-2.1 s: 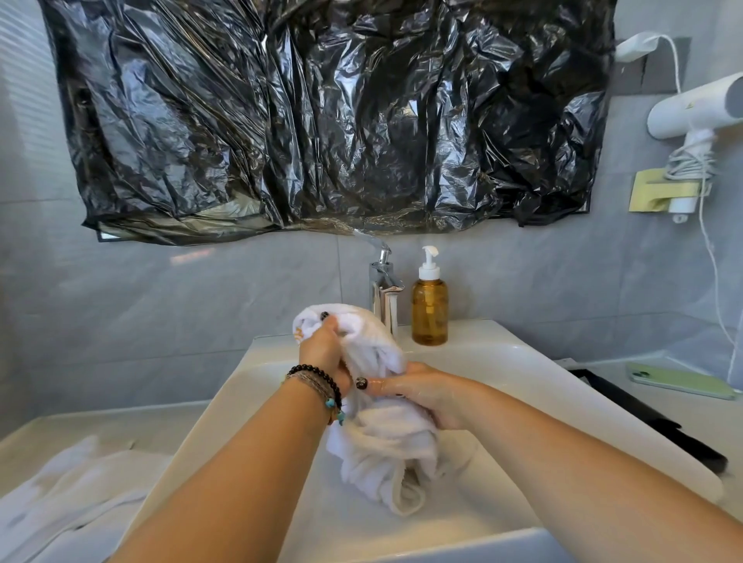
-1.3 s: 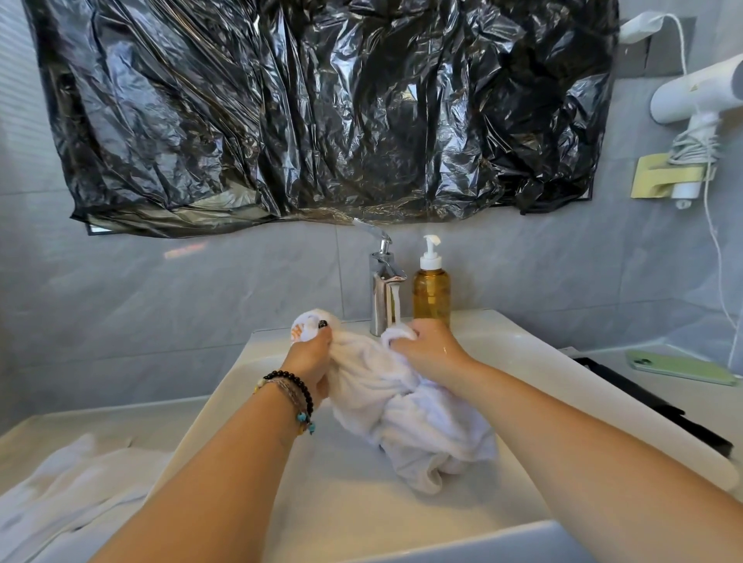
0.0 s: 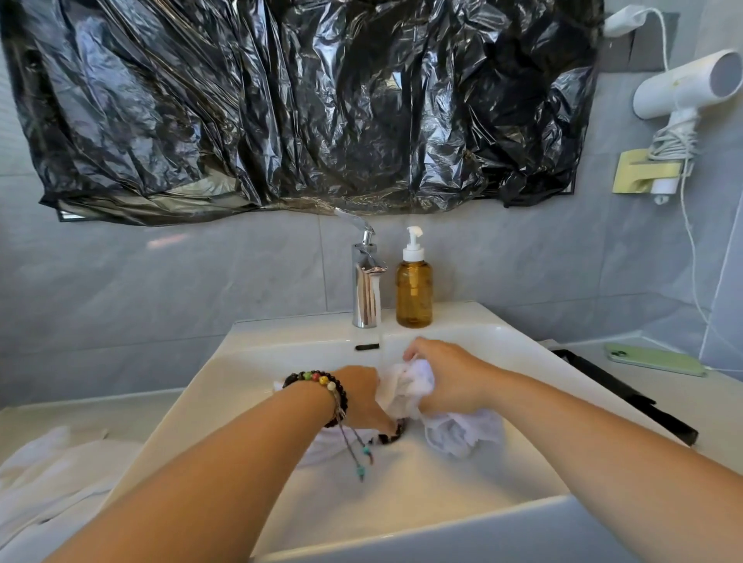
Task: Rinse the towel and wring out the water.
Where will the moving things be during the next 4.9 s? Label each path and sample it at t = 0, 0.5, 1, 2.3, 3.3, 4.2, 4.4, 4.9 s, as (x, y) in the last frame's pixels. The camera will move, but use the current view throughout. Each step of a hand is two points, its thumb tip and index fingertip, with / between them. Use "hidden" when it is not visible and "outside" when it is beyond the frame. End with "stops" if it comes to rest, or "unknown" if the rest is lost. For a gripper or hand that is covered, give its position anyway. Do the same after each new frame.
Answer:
white hotel towel: (409, 397) (398, 373) (363, 372) (420, 393) (402, 254) (392, 438) (399, 439) (396, 389)
left hand: (395, 424)/(372, 391) (372, 324)/(370, 336) (353, 301)/(378, 310) (313, 358)/(309, 382) (297, 93)/(273, 99) (311, 461)/(286, 430) (380, 471)/(375, 388) (401, 414)/(373, 401)
right hand: (421, 408)/(404, 361) (458, 322)/(447, 322) (403, 318)/(380, 328) (484, 236)/(495, 241) (483, 82)/(504, 94) (480, 441)/(491, 417) (435, 465)/(403, 389) (408, 406)/(401, 374)

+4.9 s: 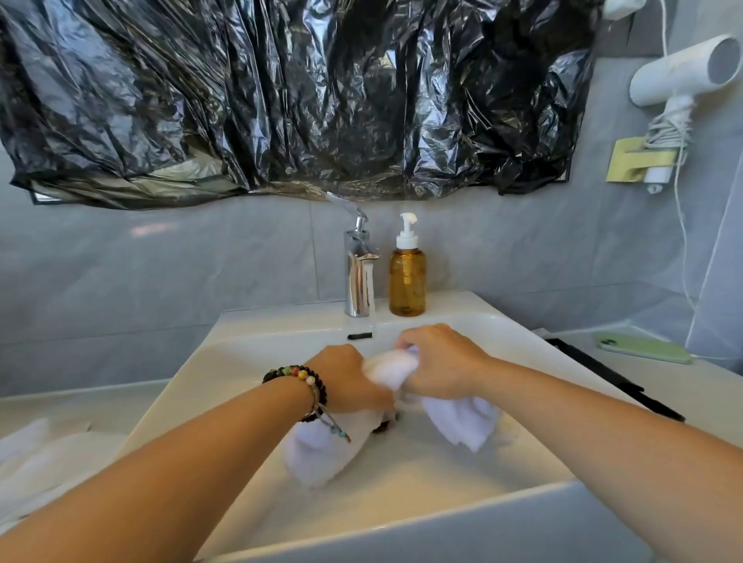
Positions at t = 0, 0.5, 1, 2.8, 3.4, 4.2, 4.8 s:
white hotel towel: (389, 377) (374, 366) (373, 390) (352, 320) (364, 335) (359, 357) (333, 413)
left hand: (394, 402)/(365, 389) (401, 339)/(399, 329) (387, 381)/(390, 364) (361, 298)/(358, 308) (379, 304)/(378, 307) (359, 295)/(354, 299) (371, 359)/(383, 358)
right hand: (401, 393)/(393, 362) (376, 312)/(376, 304) (337, 331)/(337, 325) (375, 307)/(378, 320) (372, 355)/(349, 326) (321, 218)/(325, 195) (378, 356)/(302, 308)

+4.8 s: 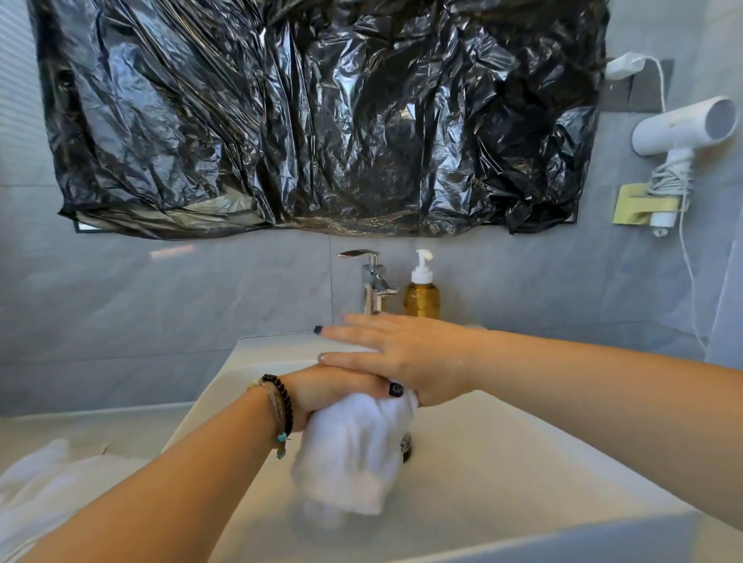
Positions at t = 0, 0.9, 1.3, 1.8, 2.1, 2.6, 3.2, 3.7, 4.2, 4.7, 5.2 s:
white hotel towel: (354, 447) (395, 430) (391, 454) (405, 382) (398, 402) (372, 367) (356, 314) (302, 321) (306, 331) (309, 344) (317, 339)
left hand: (392, 394)/(403, 393) (407, 407)/(397, 375) (413, 422)/(386, 395) (432, 419)/(431, 375) (417, 381)/(401, 360) (397, 366)/(383, 368) (391, 339)/(375, 332) (342, 331)/(334, 338) (340, 328)/(350, 330) (343, 345)/(362, 353) (332, 324)/(335, 326)
right hand: (396, 391)/(326, 342) (396, 352)/(374, 343) (405, 405)/(398, 389) (382, 347)/(358, 315) (326, 325)/(350, 324) (317, 289)/(342, 309) (394, 332)/(365, 352) (368, 329)/(352, 343) (357, 330)/(355, 358) (356, 335)/(353, 367) (391, 392)/(406, 388)

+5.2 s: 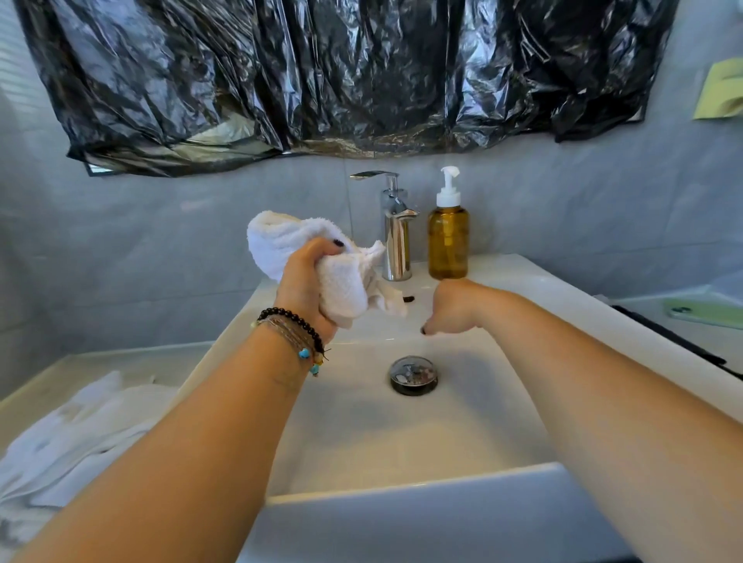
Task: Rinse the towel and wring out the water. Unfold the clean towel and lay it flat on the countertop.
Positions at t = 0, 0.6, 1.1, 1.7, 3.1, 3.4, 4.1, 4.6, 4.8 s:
white hotel towel: (331, 267) (368, 270) (184, 261) outside hidden outside outside outside outside
white hotel towel: (81, 447) (81, 447) (81, 447) (81, 447) outside outside stops
left hand: (345, 249)/(350, 253) (371, 227)/(389, 244) (133, 184)/(208, 207) outside unknown
right hand: (415, 321)/(432, 318) (396, 225)/(384, 231) (212, 249)/(194, 218) outside outside outside outside outside outside

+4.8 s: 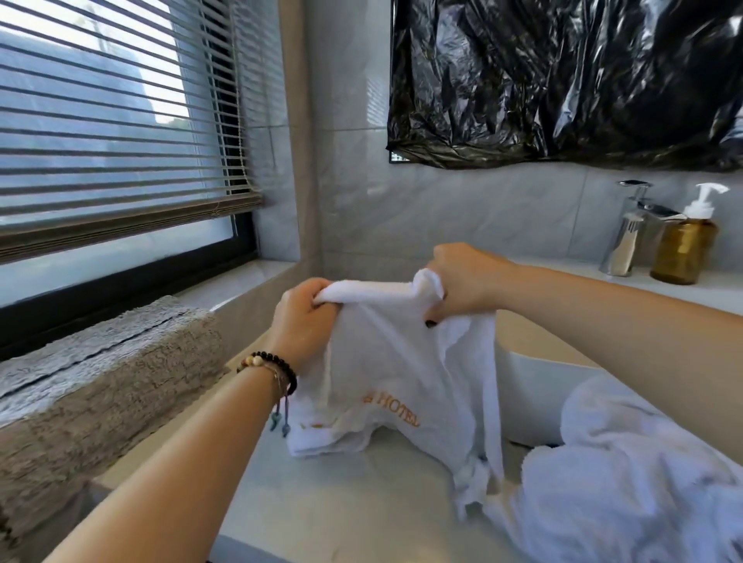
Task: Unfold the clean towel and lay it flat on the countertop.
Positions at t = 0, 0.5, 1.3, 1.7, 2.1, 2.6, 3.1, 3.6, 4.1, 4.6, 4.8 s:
white hotel towel: (395, 371) (340, 339) (335, 406) (367, 377) (352, 403) (318, 412) (360, 418) (365, 440) (371, 422) (379, 425) (363, 429)
left hand: (327, 297)/(344, 292) (287, 257)/(281, 271) (325, 479)/(318, 413) (302, 315)/(296, 336) (249, 375)/(261, 335) (285, 314)/(275, 262) (326, 299)/(333, 256) (338, 330)/(331, 316) (334, 288)/(322, 280) (373, 335)/(367, 316) (369, 331)/(363, 309)
right hand: (423, 321)/(437, 297) (437, 265)/(445, 277) (360, 450)/(343, 394) (342, 322)/(360, 339) (349, 393)/(346, 352) (368, 289)/(405, 273) (402, 314)/(429, 290) (411, 351)/(415, 346) (413, 334)/(421, 332) (424, 307)/(421, 299) (398, 324)/(397, 309)

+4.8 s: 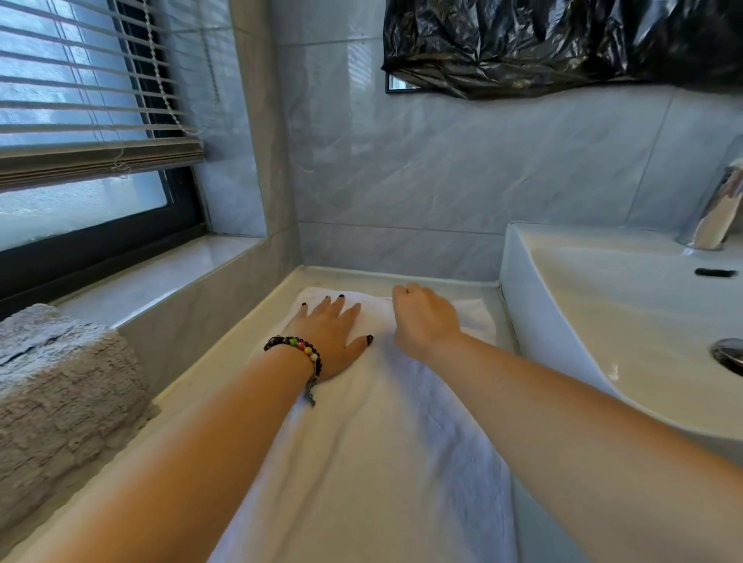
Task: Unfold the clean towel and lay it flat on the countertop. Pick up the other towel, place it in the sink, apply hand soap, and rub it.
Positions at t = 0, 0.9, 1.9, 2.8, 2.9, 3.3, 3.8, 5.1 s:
white hotel towel: (371, 430) (371, 430) (312, 536) (287, 495) stops
white hotel towel: outside outside outside outside outside outside outside (688, 377)
left hand: (366, 334)/(355, 301) (210, 468)/(202, 407) outside outside outside outside outside (672, 176)/(674, 193)
right hand: (405, 323)/(403, 301) outside/(384, 465) outside outside outside outside outside outside

